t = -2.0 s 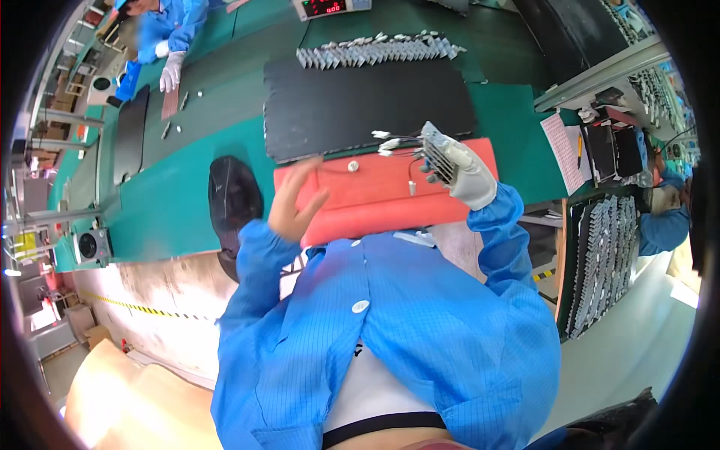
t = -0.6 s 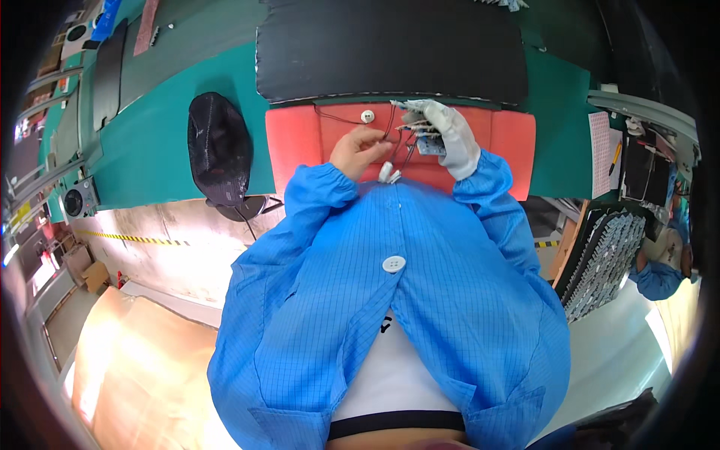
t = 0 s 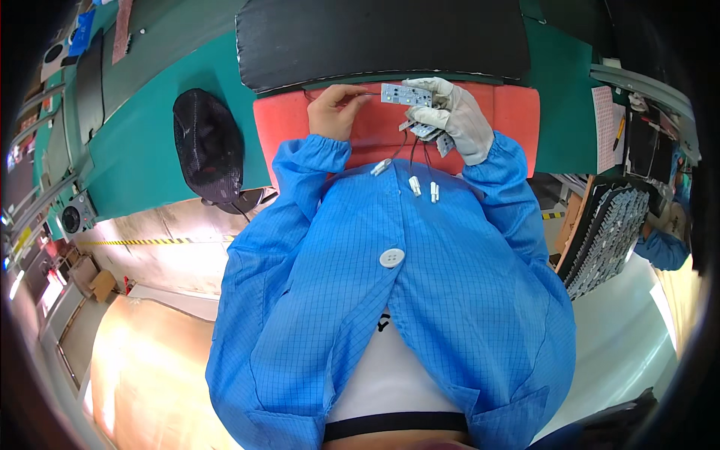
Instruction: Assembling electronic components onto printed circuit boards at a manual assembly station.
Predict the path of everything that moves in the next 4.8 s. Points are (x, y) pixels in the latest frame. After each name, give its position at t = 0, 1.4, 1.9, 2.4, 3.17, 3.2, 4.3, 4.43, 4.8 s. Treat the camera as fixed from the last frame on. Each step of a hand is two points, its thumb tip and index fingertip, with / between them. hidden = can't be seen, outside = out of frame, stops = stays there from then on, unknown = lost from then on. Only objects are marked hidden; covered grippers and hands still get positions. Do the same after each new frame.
bunch of small wired circuit boards: (430, 130) (440, 120) (449, 111) (446, 110) (423, 133) (423, 133) (435, 118) (439, 120) (435, 128)
small LED circuit board with wire: (406, 94) (406, 88) (385, 59) hidden hidden hidden hidden hidden hidden
small LED circuit board with wire: hidden hidden hidden (420, 89) (406, 100) (404, 103) (413, 92) stops
left hand: (364, 98)/(362, 90) (371, 110)/(373, 96) (357, 77)/(357, 74) (376, 120)/(381, 116) (364, 100)/(367, 89) (366, 103)/(367, 93) (372, 102)/(371, 93) stops
right hand: (418, 107)/(407, 88) (428, 77)/(418, 102) (443, 77)/(423, 77) (443, 75)/(422, 63) (409, 112)/(403, 80) (409, 115)/(404, 81) (432, 78)/(417, 89) (434, 78)/(421, 88) (422, 93)/(417, 82)

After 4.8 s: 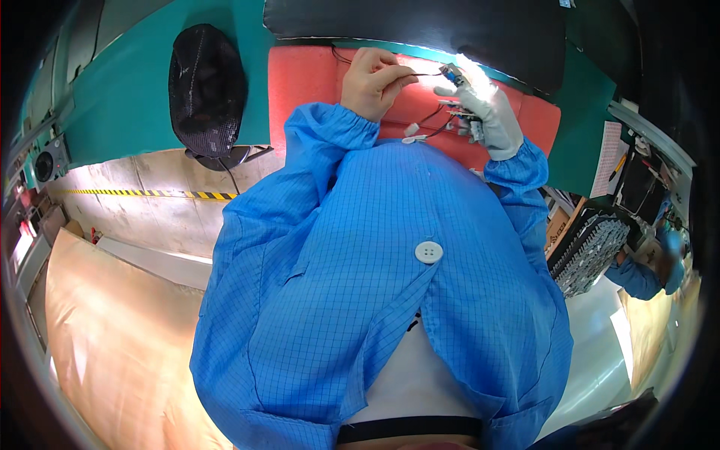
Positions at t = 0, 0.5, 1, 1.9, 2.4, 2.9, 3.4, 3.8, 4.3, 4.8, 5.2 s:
bunch of small wired circuit boards: (466, 119) (470, 101) (459, 108) (471, 117) (471, 116) (476, 115) (479, 105) (466, 102) (467, 108) (468, 114) hidden
small LED circuit board with wire: hidden hidden hidden hidden hidden hidden (472, 89) (455, 66) (445, 83) (443, 74) (450, 75)
left hand: (413, 77)/(412, 69) outside (408, 68)/(411, 58) (404, 77)/(402, 71) (405, 75)/(402, 69) (399, 76)/(399, 66) (344, 5)/outside (412, 77)/(416, 67) (393, 70)/(397, 63) (401, 80)/(400, 67) (395, 75)/(399, 67)
right hand: (464, 82)/(455, 69) (478, 77)/(463, 63) (461, 70)/(436, 73) (465, 103)/(460, 90) (476, 74)/(459, 103) (482, 73)/(461, 90) (488, 83)/(464, 69) (473, 66)/(446, 69) (445, 102)/(453, 70) (465, 84)/(460, 74) (475, 69)/(457, 86)

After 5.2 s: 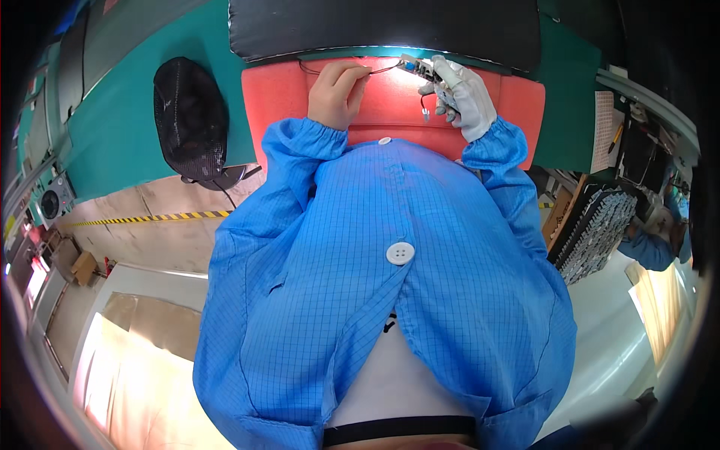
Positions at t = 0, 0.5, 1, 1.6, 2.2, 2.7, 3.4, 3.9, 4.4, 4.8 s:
small LED circuit board with wire: hidden hidden (447, 76) (421, 65) (409, 72) (413, 75) (416, 62) (402, 49) outside (136, 1)
left hand: (364, 78)/(367, 69) (363, 78)/(367, 69) (229, 11)/(223, 4) (379, 74)/(377, 62) (362, 72)/(365, 62) (360, 77)/(367, 69) (366, 79)/(366, 70) (364, 53)/(363, 52) (147, 6)/outside outside
right hand: (442, 58)/(428, 79) (444, 53)/(426, 59) (458, 57)/(437, 44) (428, 66)/(413, 63) (415, 88)/(417, 65) (434, 64)/(427, 73) (437, 56)/(431, 61) (456, 63)/(440, 64) (532, 260)/(537, 255) (511, 245)/(512, 240)

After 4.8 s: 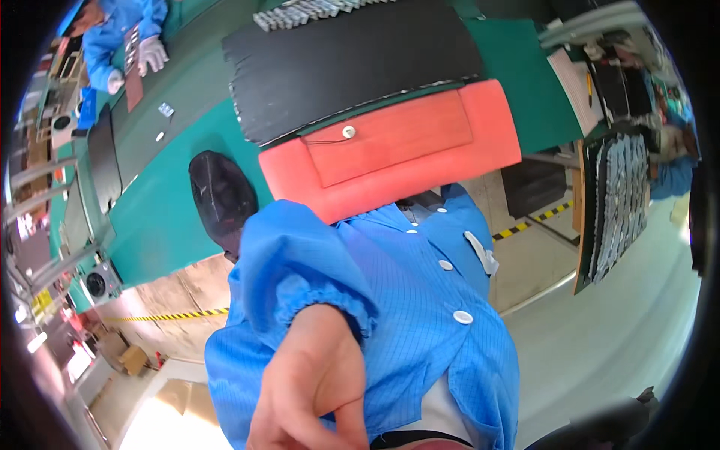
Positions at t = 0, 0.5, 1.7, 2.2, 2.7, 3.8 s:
row of stacked circuit boards: (315, 10) (315, 10) outside outside (366, 7) (354, 57)
small LED circuit board with wire: hidden hidden hidden (337, 96) (363, 101) (362, 99)
left hand: outside (276, 96)/(252, 57) (340, 42)/(304, 33) (347, 98)/(314, 86) (355, 109)/(343, 76) (348, 120)/(349, 114)
right hand: (547, 244)/(547, 239) (539, 88)/(544, 79) outside (355, 5)/outside (353, 81)/(347, 62) (380, 112)/(368, 101)

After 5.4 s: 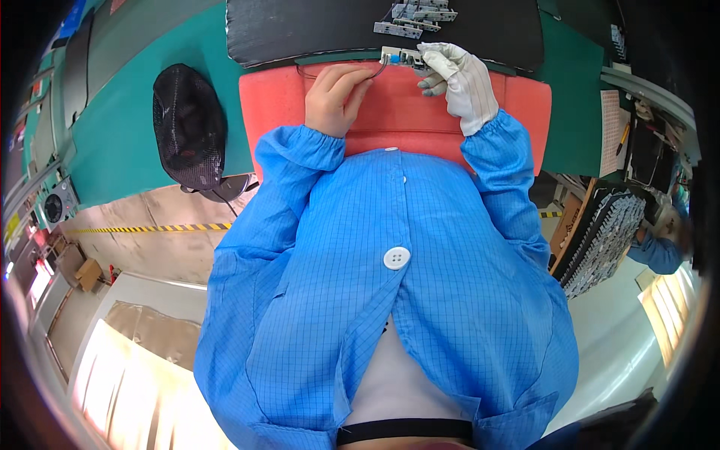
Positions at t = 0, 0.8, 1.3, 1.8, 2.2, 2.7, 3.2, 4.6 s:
small LED circuit board with wire: (397, 30) (399, 32) (406, 43) (401, 66) (403, 72) (403, 60) (415, 66) hidden
small LED circuit board with wire: hidden hidden (417, 24) (417, 24) (417, 24) (417, 24) (417, 24) (406, 86)
left hand: (366, 82)/(368, 71) (238, 14)/(231, 3) (369, 64)/(366, 58) (362, 76)/(363, 68) (362, 81)/(367, 72) (361, 81)/(366, 72) (387, 78)/(383, 69) (366, 85)/(364, 73)
right hand: (430, 51)/(419, 52) (399, 35)/(398, 28) (431, 46)/(413, 36) (417, 77)/(409, 54) (420, 57)/(413, 61) (425, 52)/(416, 56) (428, 53)/(428, 38) (424, 87)/(414, 71)

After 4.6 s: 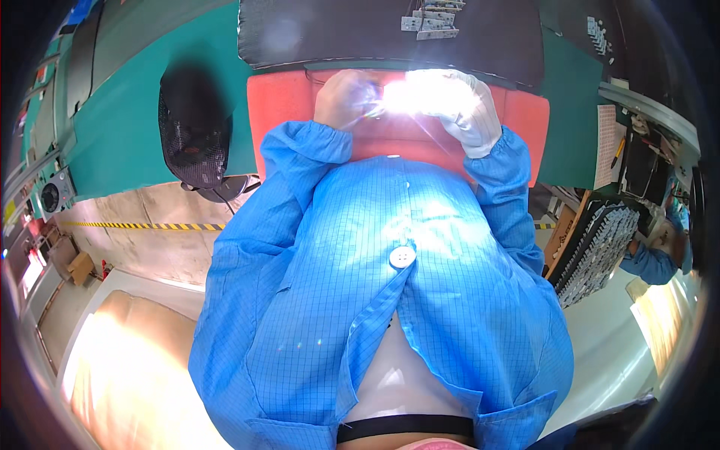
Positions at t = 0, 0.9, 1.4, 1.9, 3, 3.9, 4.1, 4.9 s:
small LED circuit board with wire: (411, 96) (420, 67) (347, 3) hidden hidden hidden hidden hidden
small LED circuit board with wire: (436, 35) (436, 35) (436, 35) (412, 72) (411, 77) (413, 70) (413, 66) hidden
left hand: (372, 93)/(370, 81) (377, 87)/(371, 80) (297, 16)/(297, 11) (384, 72)/(388, 59) (369, 82)/(369, 75) (372, 89)/(371, 80) (371, 89)/(371, 79) outside
right hand: (429, 98)/(420, 83) (443, 60)/(431, 65) (439, 37)/(449, 18) (424, 88)/(415, 71) (424, 99)/(421, 71) (435, 62)/(428, 69) (441, 62)/(430, 65) (455, 60)/(436, 62)

